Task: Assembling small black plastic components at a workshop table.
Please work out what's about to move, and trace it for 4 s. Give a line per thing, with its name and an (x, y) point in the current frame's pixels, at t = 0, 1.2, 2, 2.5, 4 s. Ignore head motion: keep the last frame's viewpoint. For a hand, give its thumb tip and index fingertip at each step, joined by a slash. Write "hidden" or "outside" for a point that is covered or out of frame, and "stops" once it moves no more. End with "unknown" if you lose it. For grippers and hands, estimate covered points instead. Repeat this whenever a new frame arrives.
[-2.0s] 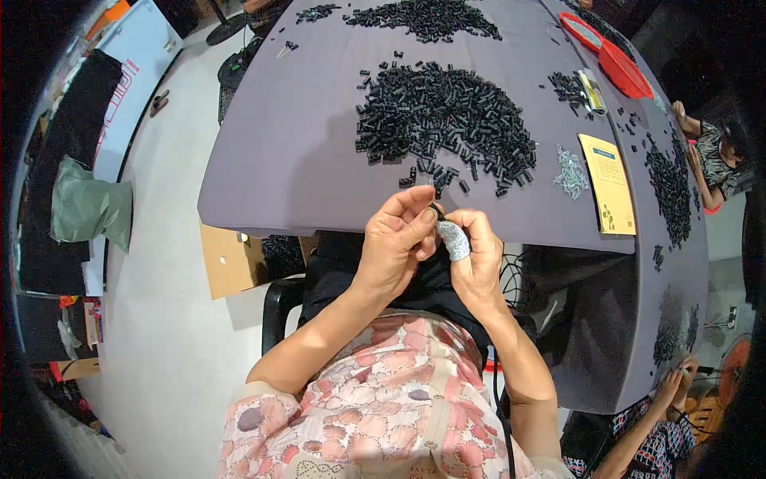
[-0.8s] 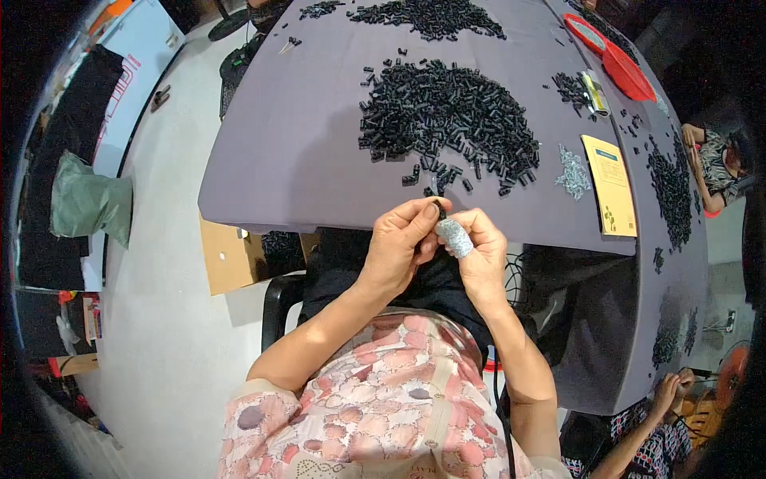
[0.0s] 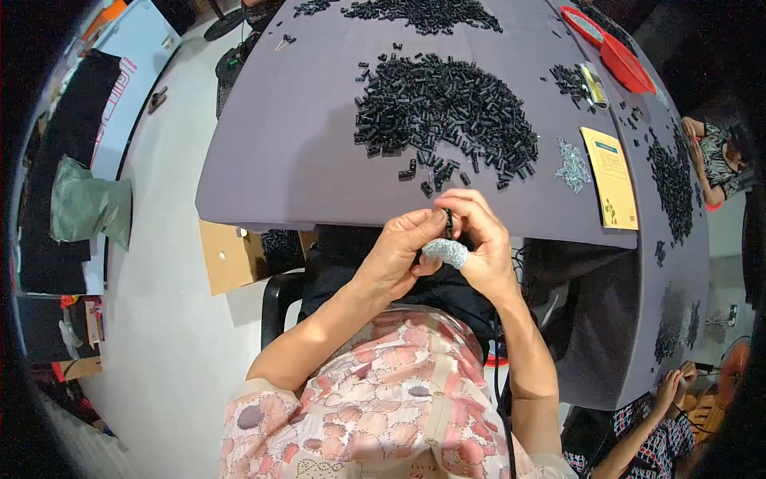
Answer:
left hand: (439, 208)/(449, 227) (435, 213)/(450, 226) (419, 196)/(441, 223) (418, 196)/(444, 226) (435, 214)/(444, 202)
right hand: (430, 244)/(441, 202) (438, 235)/(445, 209) (436, 233)/(442, 208) (436, 230)/(440, 207) (457, 232)/(454, 223)

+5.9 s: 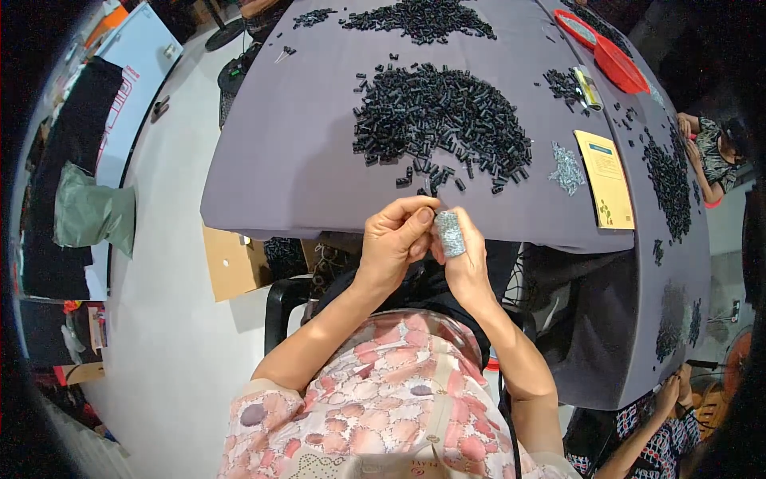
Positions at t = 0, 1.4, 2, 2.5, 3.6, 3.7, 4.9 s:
left hand: (424, 210)/(436, 206) (430, 213)/(429, 231) (436, 222)/(448, 208) (427, 215)/(442, 203) (429, 215)/(441, 206) (428, 216)/(441, 206) (419, 208)/(436, 205)
right hand: (441, 227)/(439, 229) (447, 232)/(450, 226) (457, 233)/(457, 226) (452, 237)/(451, 221) (452, 235)/(449, 226) (452, 233)/(448, 226) (445, 227)/(438, 230)

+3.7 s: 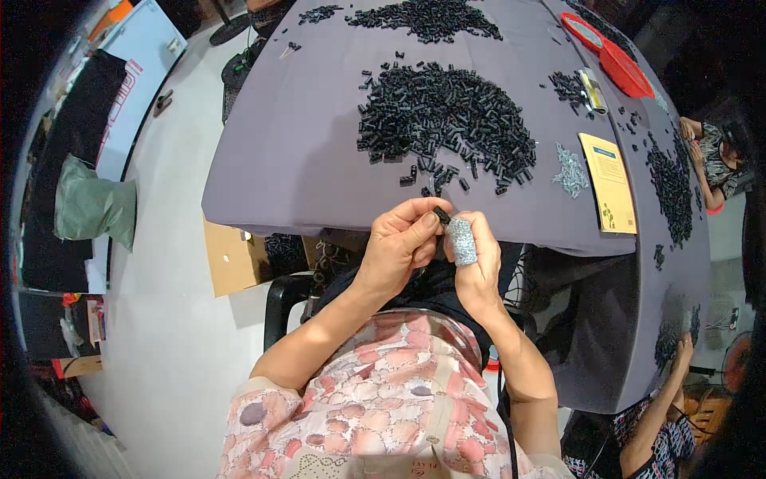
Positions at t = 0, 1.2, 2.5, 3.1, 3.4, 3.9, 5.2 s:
small black plastic housing: (442, 216) (437, 211) (441, 235) (441, 236) (440, 237) (435, 230) (437, 220)
left hand: (432, 215)/(446, 206) (424, 207)/(440, 205) (433, 228)/(443, 238) (433, 228)/(445, 237) (431, 231)/(443, 238) (425, 221)/(440, 229) (426, 215)/(432, 210)
right hand: (456, 233)/(452, 226) (449, 227)/(442, 229) (432, 250)/(440, 220) (428, 250)/(436, 226) (432, 246)/(438, 226) (431, 244)/(432, 218) (449, 240)/(449, 228)

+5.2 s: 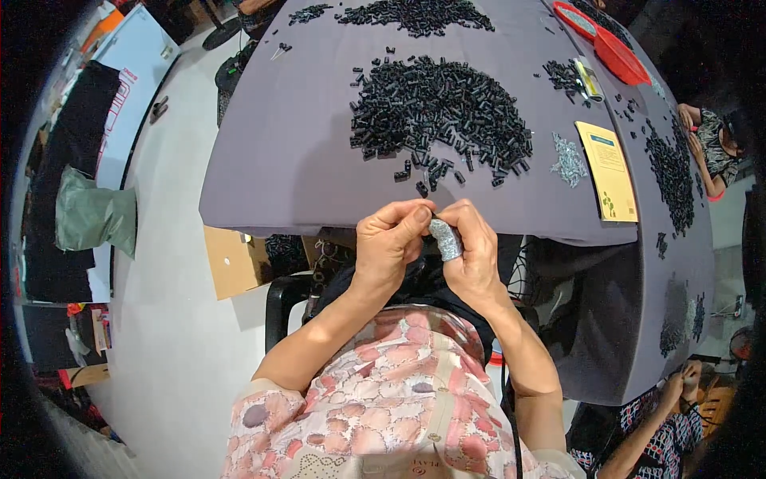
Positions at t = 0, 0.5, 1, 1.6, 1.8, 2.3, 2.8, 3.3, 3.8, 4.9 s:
small black plastic housing: (432, 214) (433, 214) (430, 212) (428, 211) (422, 208) (419, 204) (394, 190) (358, 175) (332, 166) (351, 185)
tiny black plastic insert: hidden hidden hidden hidden hidden (432, 208) (441, 203) (430, 228) (449, 221) (376, 170)
left hand: (420, 210)/(426, 205) (418, 207)/(432, 201) (419, 208)/(433, 198) (417, 206)/(431, 198) (415, 205)/(429, 195) (409, 199)/(426, 193) (383, 184)/(392, 176) (349, 177)/(354, 166) (325, 164)/(333, 158) (349, 188)/(354, 176)
right hand: (445, 234)/(444, 222) (447, 233)/(450, 217) (450, 233)/(446, 214) (448, 235)/(443, 215) (445, 233)/(439, 218) (449, 225)/(441, 204) (451, 218)/(447, 202) (435, 236)/(432, 226) (454, 224)/(449, 217) (386, 171)/(374, 170)

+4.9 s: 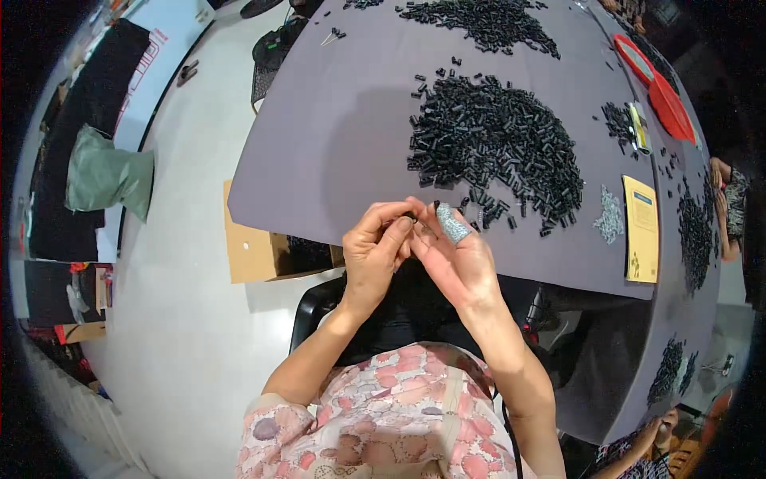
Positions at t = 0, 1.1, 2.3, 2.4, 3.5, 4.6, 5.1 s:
small black plastic housing: (409, 217) hidden hidden hidden (439, 243) (444, 244) (448, 247)
tiny black plastic insert: (437, 204) (456, 214) hidden hidden hidden (454, 256) (455, 256)
left hand: (407, 220)/(415, 208) (438, 252)/(444, 238) (430, 237)/(438, 238) (431, 238)/(438, 238) (431, 241)/(436, 233) (430, 241)/(440, 232) (436, 245)/(445, 235)
right hand: (447, 208)/(434, 203) (461, 224)/(441, 215) (450, 248)/(444, 237) (450, 248)/(444, 237) (448, 261)/(452, 249) (461, 269)/(462, 256) (459, 266)/(462, 257)

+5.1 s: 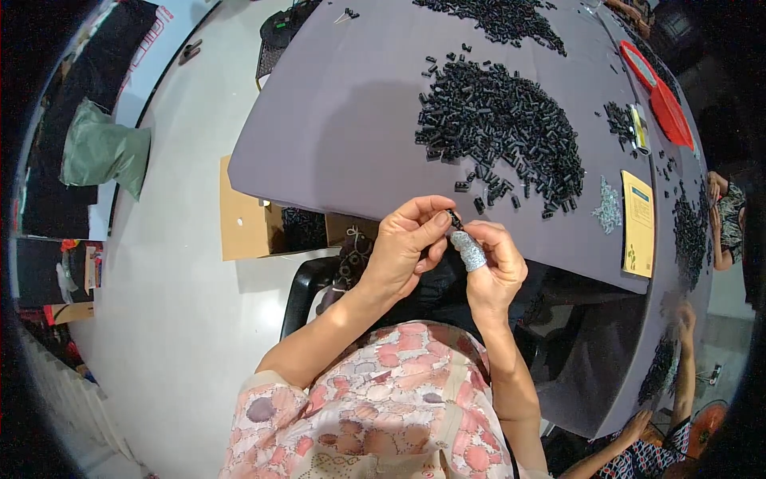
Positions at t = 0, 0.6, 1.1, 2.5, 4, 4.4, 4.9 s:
small black plastic housing: (454, 218) (454, 222) (450, 221) (464, 235) (455, 227) (447, 216) (439, 213)
left hand: (442, 213)/(451, 205) (443, 218)/(450, 206) (444, 215)/(437, 194) (454, 228)/(455, 210) (445, 220)/(447, 198) (436, 211)/(443, 200) (428, 207)/(436, 198)
right hand: (463, 239)/(467, 228) (468, 245)/(468, 231) (449, 239)/(464, 209) (453, 249)/(460, 222) (452, 241)/(466, 212) (448, 236)/(456, 227) (442, 234)/(445, 226)

